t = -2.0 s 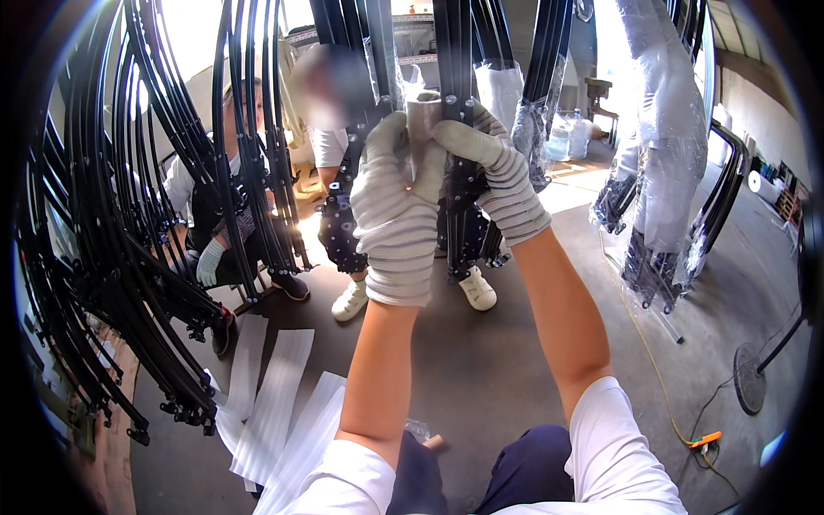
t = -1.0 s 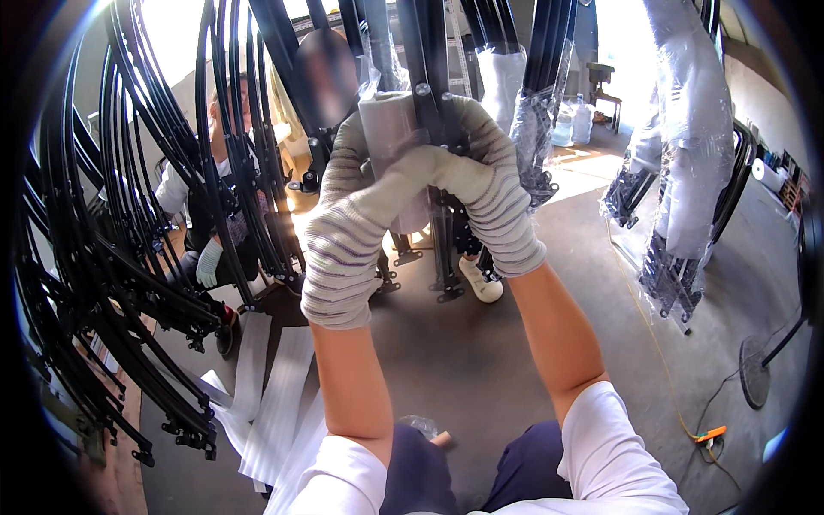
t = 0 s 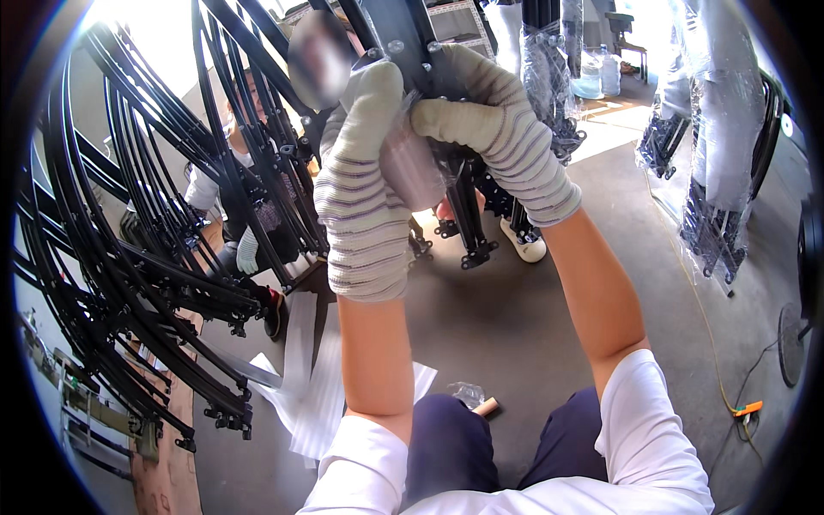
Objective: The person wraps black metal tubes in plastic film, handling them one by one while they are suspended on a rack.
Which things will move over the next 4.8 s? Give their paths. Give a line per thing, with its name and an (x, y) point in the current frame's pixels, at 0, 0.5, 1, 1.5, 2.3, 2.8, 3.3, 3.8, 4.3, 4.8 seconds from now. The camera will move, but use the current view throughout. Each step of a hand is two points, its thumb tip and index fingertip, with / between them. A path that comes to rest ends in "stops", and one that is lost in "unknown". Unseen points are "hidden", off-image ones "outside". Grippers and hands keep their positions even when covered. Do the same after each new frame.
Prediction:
roll of clear plastic film: (403, 145) (422, 143) (408, 155) (481, 147) (418, 229) (452, 221) (494, 190) (535, 138) (457, 91) (362, 53)
folded black metal tube frame: (418, 71) (420, 65) (431, 65) (408, 66) (434, 119) (434, 124) (431, 122) (434, 117) (440, 109) (446, 99)
left hand: (351, 105)/(376, 82) (387, 128)/(379, 96) (443, 188)/(358, 111) (390, 99)/(382, 83) (437, 139)/(445, 102) (427, 153)/(449, 116) (451, 160)/(441, 89) (462, 164)/(444, 88) (433, 148)/(425, 85) (408, 99)/(373, 41)
right hand: (418, 118)/(414, 72) (433, 103)/(428, 59) (437, 161)/(449, 89) (444, 176)/(474, 102) (405, 204)/(420, 193) (435, 188)/(456, 181) (464, 165)/(487, 153) (494, 120)/(533, 104) (439, 59)/(443, 11) (453, 45)/(430, 34)

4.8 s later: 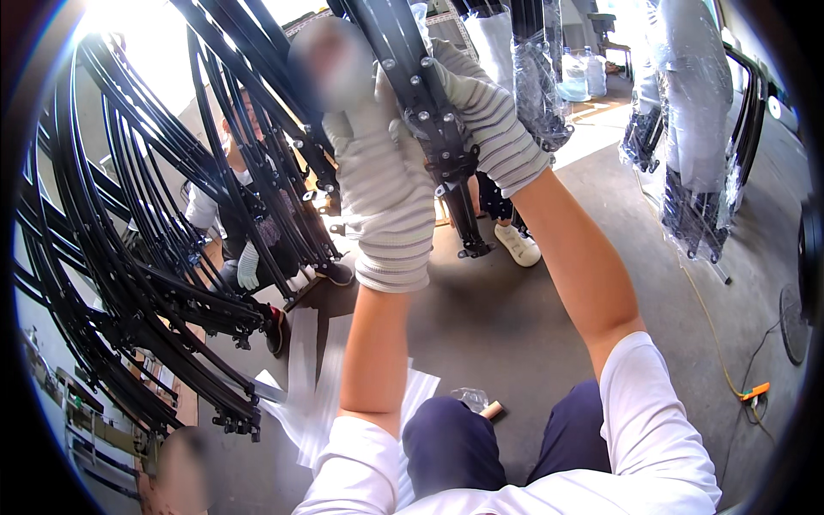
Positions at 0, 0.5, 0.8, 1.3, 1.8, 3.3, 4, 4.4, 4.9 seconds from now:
roll of clear plastic film: (354, 75) (346, 94) (369, 104) (483, 102) (524, 61) (506, 80) (409, 100) (378, 109) (384, 132)
folded black metal tube frame: (431, 113) (415, 92) (417, 73) (428, 61) (444, 64) (424, 72) (455, 110) (437, 109) (447, 113)
left hand: (397, 115)/(363, 65) (412, 153)/(392, 126) (389, 125)/(380, 107) (460, 139)/(417, 78) (440, 90)/(463, 81) (467, 125)/(440, 83) (425, 143)/(430, 131) (429, 144)/(398, 137) (399, 129)/(387, 108)
right hand: (435, 64)/(414, 54) (382, 108)/(389, 79) (412, 101)/(407, 79) (453, 90)/(455, 49) (471, 47)/(491, 19) (532, 35)/(501, 32) (428, 67)/(423, 61) (416, 102)/(399, 86) (446, 108)/(436, 90)

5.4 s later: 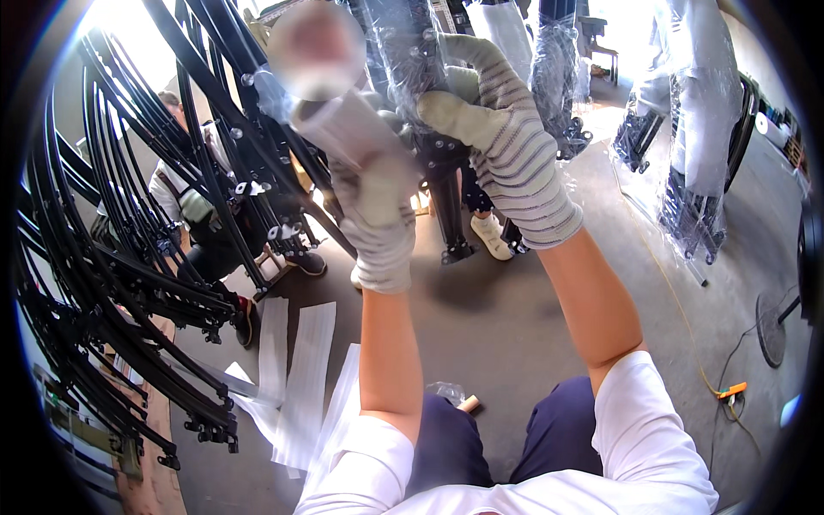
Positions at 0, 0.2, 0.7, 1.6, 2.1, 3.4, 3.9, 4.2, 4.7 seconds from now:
roll of clear plastic film: (358, 142) (430, 179) (508, 207) (384, 128) (392, 191) (542, 375) (533, 368) (520, 362) (411, 267)
folded black metal tube frame: (418, 84) (428, 97) (450, 116) (432, 111) (442, 127) (449, 109) (451, 110) (462, 108) (448, 115)
left hand: (401, 167)/(363, 122) (462, 209)/(388, 137) (421, 155)/(419, 126) (403, 155)/(395, 141) (431, 188)/(397, 165) (553, 401)/(568, 366) (544, 390)/(556, 359) (538, 396)/(546, 348) (355, 326)/(404, 200)
right hand: (432, 105)/(440, 51) (458, 116)/(474, 70) (521, 174)/(516, 155) (424, 116)/(397, 88) (432, 171)/(434, 120) (448, 163)/(430, 121) (472, 76)/(426, 91) (489, 74)/(445, 79) (533, 245)/(531, 189)

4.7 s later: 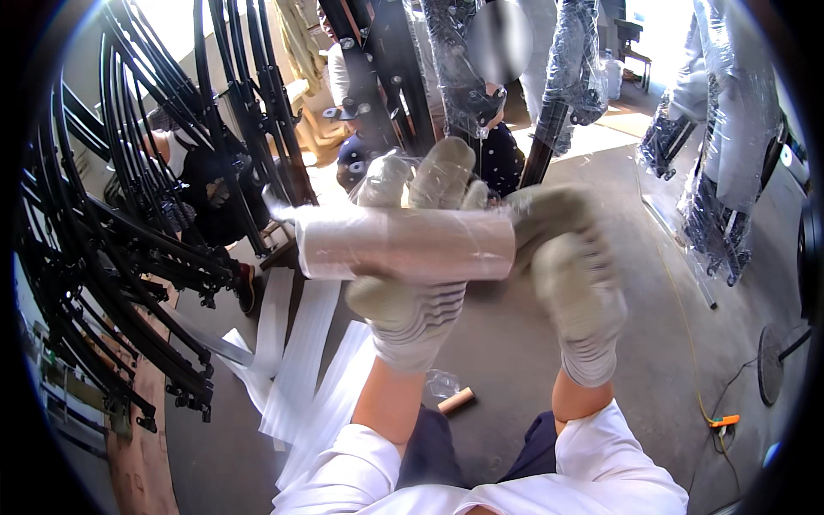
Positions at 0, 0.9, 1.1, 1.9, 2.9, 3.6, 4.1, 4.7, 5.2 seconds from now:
roll of clear plastic film: (406, 245) (457, 257) (466, 262) (436, 252) (538, 165) (496, 64) (518, 150) (470, 219) (440, 180)
folded black metal tube frame: (373, 90) (373, 90) (373, 90) (373, 90) (376, 62) (362, 72) (378, 81) stops
left hand: (335, 305)/(408, 171) (335, 255)/(287, 205) (414, 266)/(388, 234) (383, 238)/(373, 236) (391, 75)/(347, 65) (361, 85)/(356, 59) (368, 143)/(327, 104) (382, 196)/(392, 193) (374, 162)/(382, 158)
right hand: (547, 233)/(550, 171) (481, 227)/(468, 187) (494, 220)/(464, 199) (428, 301)/(435, 219) (495, 209)/(506, 116) outside/(443, 13) (554, 113)/(480, 101) (458, 209)/(440, 188) (404, 164)/(415, 145)

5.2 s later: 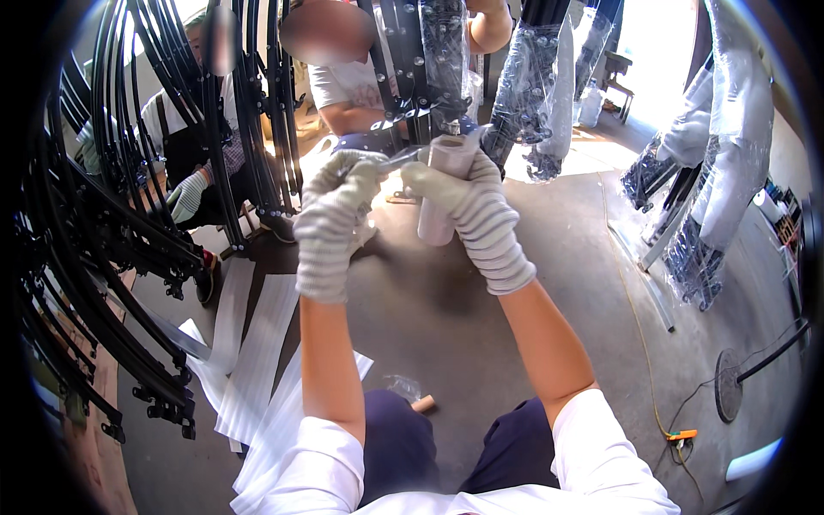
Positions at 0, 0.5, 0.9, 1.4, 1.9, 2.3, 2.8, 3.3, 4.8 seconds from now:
roll of clear plastic film: (444, 189) (460, 149) (469, 142) (455, 139) (488, 117) (539, 87) (557, 87) (554, 91) hidden
folded black metal tube frame: (422, 77) (412, 81) (414, 86) (409, 79) (419, 69) (455, 68) (480, 57) (491, 57) (427, 67)
left hand: (376, 161)/(383, 158) (394, 120)/(389, 106) (398, 127)/(380, 105) (391, 97)/(378, 80) (384, 61)/(375, 60) (417, 55)/(417, 47) (419, 33)/(415, 32) (446, 40)/(433, 40) (379, 36)/(398, 22)
right hand: (412, 168)/(421, 149) (425, 133)/(448, 124) (435, 126)/(464, 119) (421, 124)/(452, 116) (446, 83)/(475, 76) (482, 56)/(517, 34) (518, 46)/(556, 31) (512, 43)/(537, 35) (461, 4)/(468, 0)

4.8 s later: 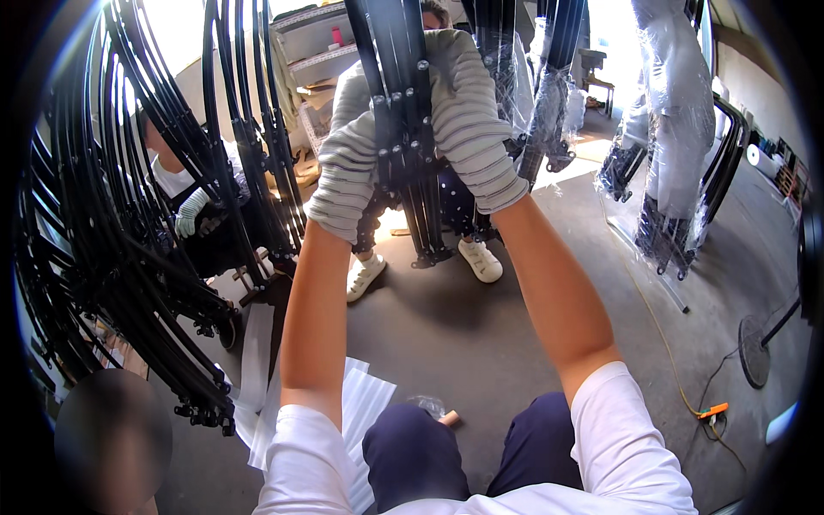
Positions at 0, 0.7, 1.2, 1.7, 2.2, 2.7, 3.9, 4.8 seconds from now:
roll of clear plastic film: hidden (369, 97) (349, 141) (372, 139) (387, 141) (390, 136) (354, 143) (363, 143)
folded black metal tube frame: (404, 122) (421, 104) (411, 103) (423, 99) (442, 92) (445, 87) (437, 94) (452, 91)
left hand: (365, 98)/(380, 81) (370, 106)/(352, 76) (335, 125)/(349, 104) (348, 148)/(378, 123) (389, 162)/(409, 122) (354, 132)/(379, 94) (341, 135)/(369, 106) (337, 122)/(354, 108)
right hand: (424, 62)/(429, 57) (370, 135)/(420, 73) (385, 139)/(414, 88) (397, 125)/(421, 87) (389, 108)/(408, 98) (408, 97)/(412, 114) (406, 86)/(401, 96) (431, 115)/(481, 69)

